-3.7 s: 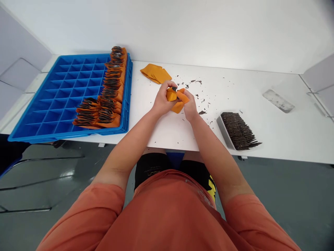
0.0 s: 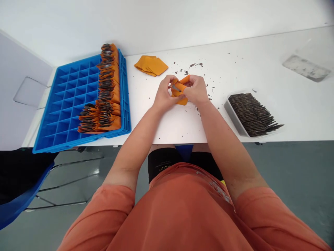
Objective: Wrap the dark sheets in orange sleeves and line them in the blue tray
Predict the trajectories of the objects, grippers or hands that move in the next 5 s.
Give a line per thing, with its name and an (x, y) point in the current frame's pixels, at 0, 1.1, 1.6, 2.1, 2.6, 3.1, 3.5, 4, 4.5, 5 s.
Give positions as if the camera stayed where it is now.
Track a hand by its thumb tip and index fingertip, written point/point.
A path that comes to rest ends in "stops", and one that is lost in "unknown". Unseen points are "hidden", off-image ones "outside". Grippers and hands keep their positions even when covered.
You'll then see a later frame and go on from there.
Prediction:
orange sleeve: (176, 88) (172, 83) (172, 85) (172, 90) (172, 91) (172, 86) (172, 86) (171, 89) (170, 87) (170, 86)
left hand: (183, 96)/(177, 82) (182, 91)/(171, 77) (181, 90)/(173, 82) (184, 94)/(177, 77) (186, 94)/(178, 78) (185, 93)/(178, 80) (184, 89)/(175, 83) (180, 88)/(176, 86) (183, 92)/(177, 77) (182, 89)/(174, 83)
right hand: (172, 84)/(178, 86) (180, 76)/(171, 80) (177, 82)/(168, 84) (169, 85)/(171, 97) (169, 87)/(170, 100) (174, 82)/(170, 94) (177, 82)/(170, 88) (172, 87)/(164, 89) (174, 83)/(169, 91) (186, 78)/(170, 78)

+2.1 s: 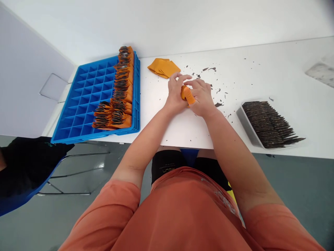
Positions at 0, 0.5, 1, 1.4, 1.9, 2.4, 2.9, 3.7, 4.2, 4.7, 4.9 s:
orange sleeve: (183, 92) (184, 94) (184, 88) (184, 89) (182, 91) (182, 89) (182, 88) (183, 87) stops
left hand: (195, 97)/(190, 79) (198, 97)/(191, 81) (197, 96)/(190, 83) (195, 92)/(187, 85) (191, 91)/(188, 89) (195, 95)/(189, 80) (194, 92)/(186, 86) (195, 93)/(186, 85) (194, 93)/(184, 75) (197, 92)/(188, 71) (197, 92)/(190, 73)
right hand: (182, 87)/(182, 99) (181, 89)/(180, 102) (187, 85)/(181, 96) (191, 85)/(182, 90) (185, 89)/(176, 91) (187, 86)/(180, 93) (200, 81)/(183, 80) (197, 83)/(184, 86) (194, 84)/(182, 78) (191, 83)/(178, 77) (195, 81)/(179, 81)

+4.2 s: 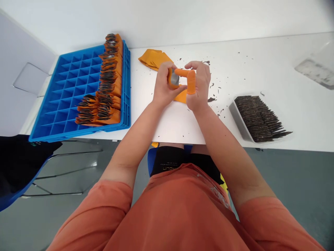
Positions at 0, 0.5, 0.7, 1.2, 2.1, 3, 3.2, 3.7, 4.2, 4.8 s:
orange sleeve: (173, 78) (173, 78) (175, 78) (177, 81) (176, 81) (182, 85) (182, 84) (181, 83) (182, 84) (185, 90)
thin dark sheet: hidden hidden hidden hidden hidden hidden hidden hidden (265, 104) (191, 90)
left hand: (186, 88)/(176, 69) (190, 86)/(180, 63) (189, 86)/(182, 66) (189, 92)/(182, 69) (185, 87)/(178, 80) (187, 95)/(183, 86) (188, 95)/(183, 86) (193, 95)/(183, 85) (188, 95)/(184, 86) (194, 105)/(193, 87)
right hand: (186, 77)/(173, 71) (183, 76)/(169, 70) (186, 74)/(171, 75) (195, 71)/(176, 77) (222, 76)/(221, 72) (259, 88)/(255, 98) (261, 89)/(263, 101) (265, 100)/(260, 101) (270, 105)/(269, 102) (198, 93)/(193, 91)

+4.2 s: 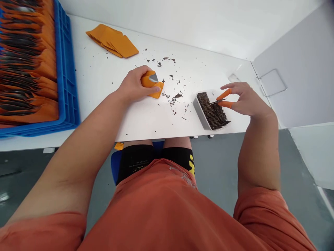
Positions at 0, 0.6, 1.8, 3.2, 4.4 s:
orange sleeve: (150, 79) (154, 85) (157, 88) (124, 75) outside
thin dark sheet: (215, 102) (160, 84) (160, 85) hidden hidden
left hand: (157, 91)/(153, 81) (164, 101)/(162, 83) (157, 107)/(169, 92) (119, 73)/(117, 74) outside
right hand: (218, 104)/(217, 101) (167, 89)/(163, 86) (155, 99)/(155, 92) (166, 94)/(164, 88) (157, 105)/(160, 109)

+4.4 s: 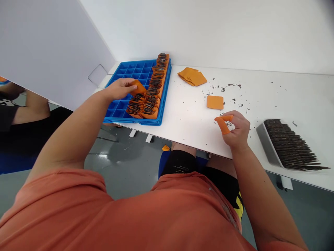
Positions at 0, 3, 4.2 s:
orange sleeve: (138, 88) (141, 94) (138, 91)
left hand: (140, 87)/(140, 89) (141, 93)/(144, 98) (143, 96)/(136, 93)
right hand: (217, 119)/(218, 123) (212, 126)/(209, 123) (206, 126)/(204, 127)

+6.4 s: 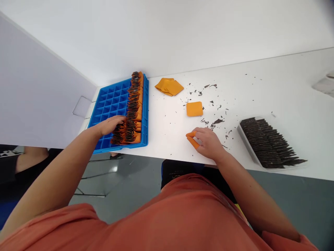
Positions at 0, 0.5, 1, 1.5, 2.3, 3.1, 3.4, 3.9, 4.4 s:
orange sleeve: (195, 109) (195, 109) (195, 103) (200, 108) (204, 120) (203, 115) (200, 115) (202, 112) (208, 111)
left hand: (124, 119)/(127, 121) (192, 114)/(191, 95) (196, 105)/(194, 107) (193, 100)/(188, 110) (209, 127)/(209, 118) (212, 125)/(210, 102) (211, 125)/(209, 100) (211, 127)/(204, 94) (210, 133)/(210, 104)
right hand: (189, 137)/(188, 139) (192, 132)/(189, 124) (202, 125)/(201, 116) (204, 118)/(208, 114) (197, 119)/(211, 128) (208, 120)/(207, 118) (200, 122)/(203, 123) (206, 118)/(205, 121) (213, 117)/(211, 123)

